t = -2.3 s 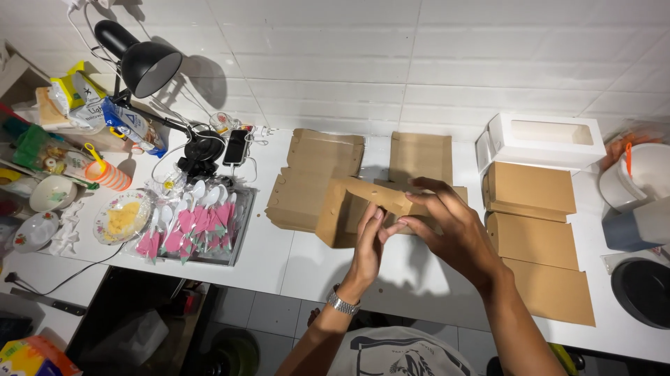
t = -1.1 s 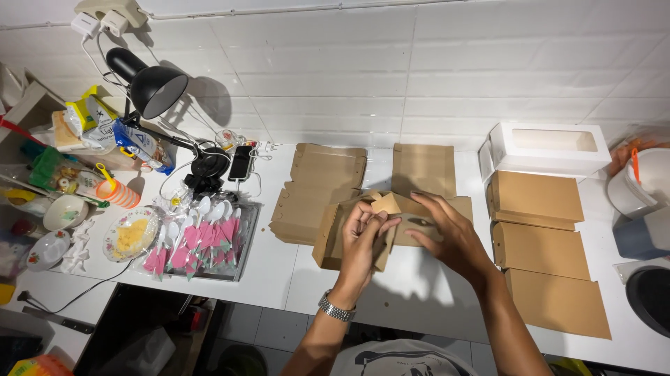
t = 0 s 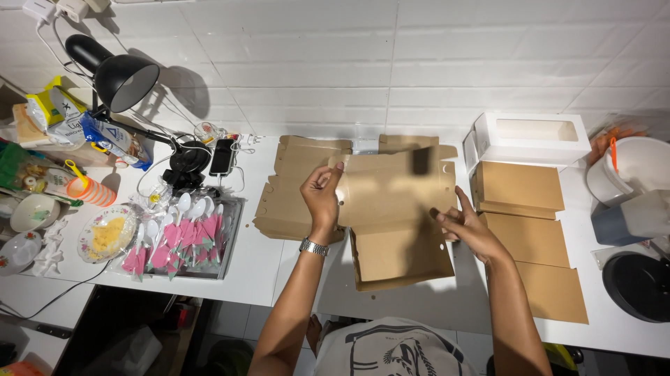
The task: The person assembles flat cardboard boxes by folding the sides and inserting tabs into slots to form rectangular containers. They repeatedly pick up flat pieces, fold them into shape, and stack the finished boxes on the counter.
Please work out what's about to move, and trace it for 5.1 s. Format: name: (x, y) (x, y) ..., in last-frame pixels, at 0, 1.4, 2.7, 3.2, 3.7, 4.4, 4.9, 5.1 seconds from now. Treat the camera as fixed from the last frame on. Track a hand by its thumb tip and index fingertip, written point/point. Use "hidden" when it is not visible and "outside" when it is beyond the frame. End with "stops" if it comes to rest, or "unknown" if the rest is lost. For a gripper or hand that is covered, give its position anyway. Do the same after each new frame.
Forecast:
brown cardboard box: (398, 217) (348, 223) (366, 216) (366, 214) (360, 242) (366, 230) (354, 234) (363, 240)
left hand: (340, 165)/(338, 168) (393, 200)/(393, 188) (406, 221)/(399, 217) (379, 213)/(377, 219) (319, 189)/(329, 192) (396, 216)/(392, 212) stops
right hand: (437, 219)/(455, 194) (409, 205)/(407, 202) (409, 211)/(414, 223) (405, 212)/(405, 207) (399, 227)/(408, 193) (402, 210)/(403, 213) stops

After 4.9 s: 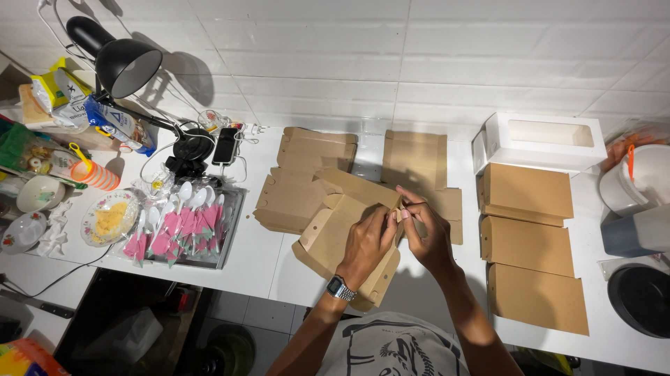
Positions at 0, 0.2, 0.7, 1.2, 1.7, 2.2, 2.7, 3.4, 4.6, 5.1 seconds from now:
brown cardboard box: (351, 234) (359, 242) (374, 243) (371, 239) (354, 248) (326, 227) (282, 227) (243, 215) (214, 190) (274, 198)
left hand: (395, 216)/(392, 213) (393, 216)/(392, 218) (390, 216)/(392, 216) (376, 212)/(371, 185) (392, 254)/(380, 236) (352, 231)/(349, 233) (291, 210)/(304, 197) (250, 209)/(258, 203) (159, 202)/(155, 197) (231, 220)/(238, 201)
right hand: (405, 213)/(402, 221) (402, 214)/(401, 221) (407, 214)/(408, 223) (389, 250)/(400, 220) (391, 241)/(395, 244) (348, 222)/(353, 228) (309, 214)/(310, 219) (254, 208)/(252, 200) (266, 198)/(268, 197) (290, 239)/(294, 226)

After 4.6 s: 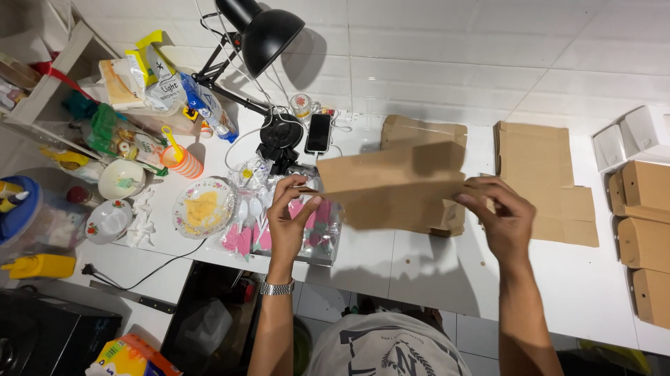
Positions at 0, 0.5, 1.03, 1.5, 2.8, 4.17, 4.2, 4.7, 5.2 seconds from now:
brown cardboard box: (393, 188) (421, 196) (434, 157) (418, 172) (418, 168) (421, 169) (423, 168) (419, 174) (417, 174)
left hand: (321, 199)/(317, 193) (369, 217)/(371, 197) (390, 192)/(388, 165) (388, 208)/(381, 183) (410, 174)/(407, 154) (418, 157)/(414, 132) (419, 163)/(414, 140) (398, 197)/(390, 177) (389, 192)/(375, 172)
right hand: (459, 198)/(464, 198) (449, 241)/(448, 226) (475, 198)/(462, 175) (452, 215)/(451, 209) (432, 171)/(444, 162) (432, 158)/(447, 137) (432, 165)/(446, 142) (426, 207)/(441, 190) (431, 203)/(448, 191)

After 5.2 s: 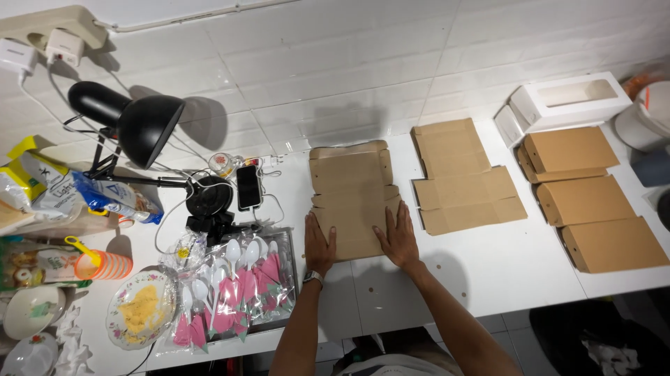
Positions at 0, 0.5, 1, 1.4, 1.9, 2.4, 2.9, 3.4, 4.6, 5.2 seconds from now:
brown cardboard box: (569, 150) (569, 150) (569, 150) (563, 153) (581, 159) (520, 205) (443, 241) (413, 255) (333, 306) (331, 320)
wrapped plastic spoon with pink napkin: hidden hidden hidden hidden hidden hidden hidden (399, 283) (296, 261) (248, 267)
left hand: (332, 228)/(313, 213) (337, 220)/(314, 209) (377, 262)/(363, 254) (461, 260)/(457, 250) (524, 234)/(531, 232) (546, 212)/(484, 166) (465, 280)/(408, 235) (382, 306)/(345, 249) (305, 347)/(294, 320) (322, 365)/(299, 335)
right hand: (375, 227)/(388, 209) (384, 222)/(395, 207) (538, 185)/(530, 177) (587, 154)/(597, 159) (604, 165)/(620, 168) (540, 252)/(523, 217) (476, 272)/(474, 246) (480, 226)/(483, 218) (307, 255)/(300, 241) (275, 257)/(275, 249)

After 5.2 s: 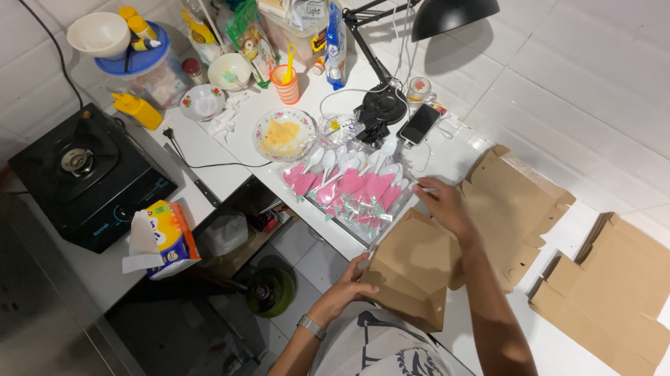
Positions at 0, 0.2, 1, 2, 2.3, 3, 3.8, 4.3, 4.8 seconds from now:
brown cardboard box: (410, 269) (431, 260) (549, 344) (592, 352) (649, 363) outside (605, 333) (606, 364) (646, 373)
left hand: (377, 289)/(371, 254) (382, 274)/(385, 242) (597, 349)/(593, 347) outside/(597, 359) outside outside (630, 359)/(630, 365) (634, 361)/(630, 370) (638, 352)/(634, 359)
right hand: (415, 188)/(414, 183) (488, 245)/(487, 215) (570, 340)/(617, 347) outside outside outside outside outside outside

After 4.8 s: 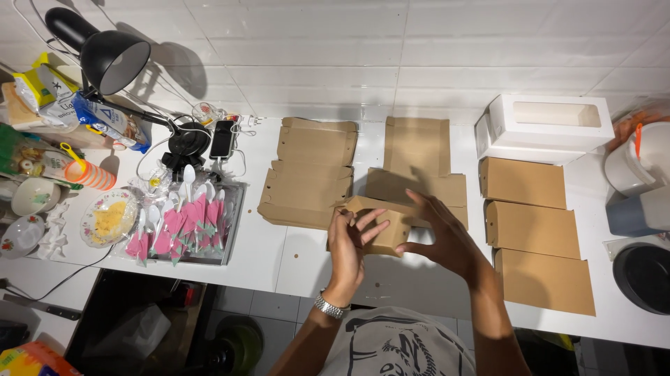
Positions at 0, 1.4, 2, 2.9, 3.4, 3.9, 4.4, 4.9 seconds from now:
brown cardboard box: (372, 226) (403, 215) (380, 198) (348, 219) (341, 207) (346, 194) (362, 204) (371, 216)
left hand: (353, 215)/(353, 222) (345, 203)/(339, 216) (399, 198)/(405, 188) (402, 203)/(397, 197) (394, 200)/(392, 194) (369, 197)/(362, 186) (404, 209)/(391, 200) (363, 198)/(359, 204)
right hand: (398, 248)/(407, 193) (440, 190)/(442, 193) (406, 209)/(411, 195) (410, 204)/(410, 205) (407, 204)/(407, 206) (404, 219)/(406, 204) (409, 207)/(412, 210) (401, 232)/(404, 193)

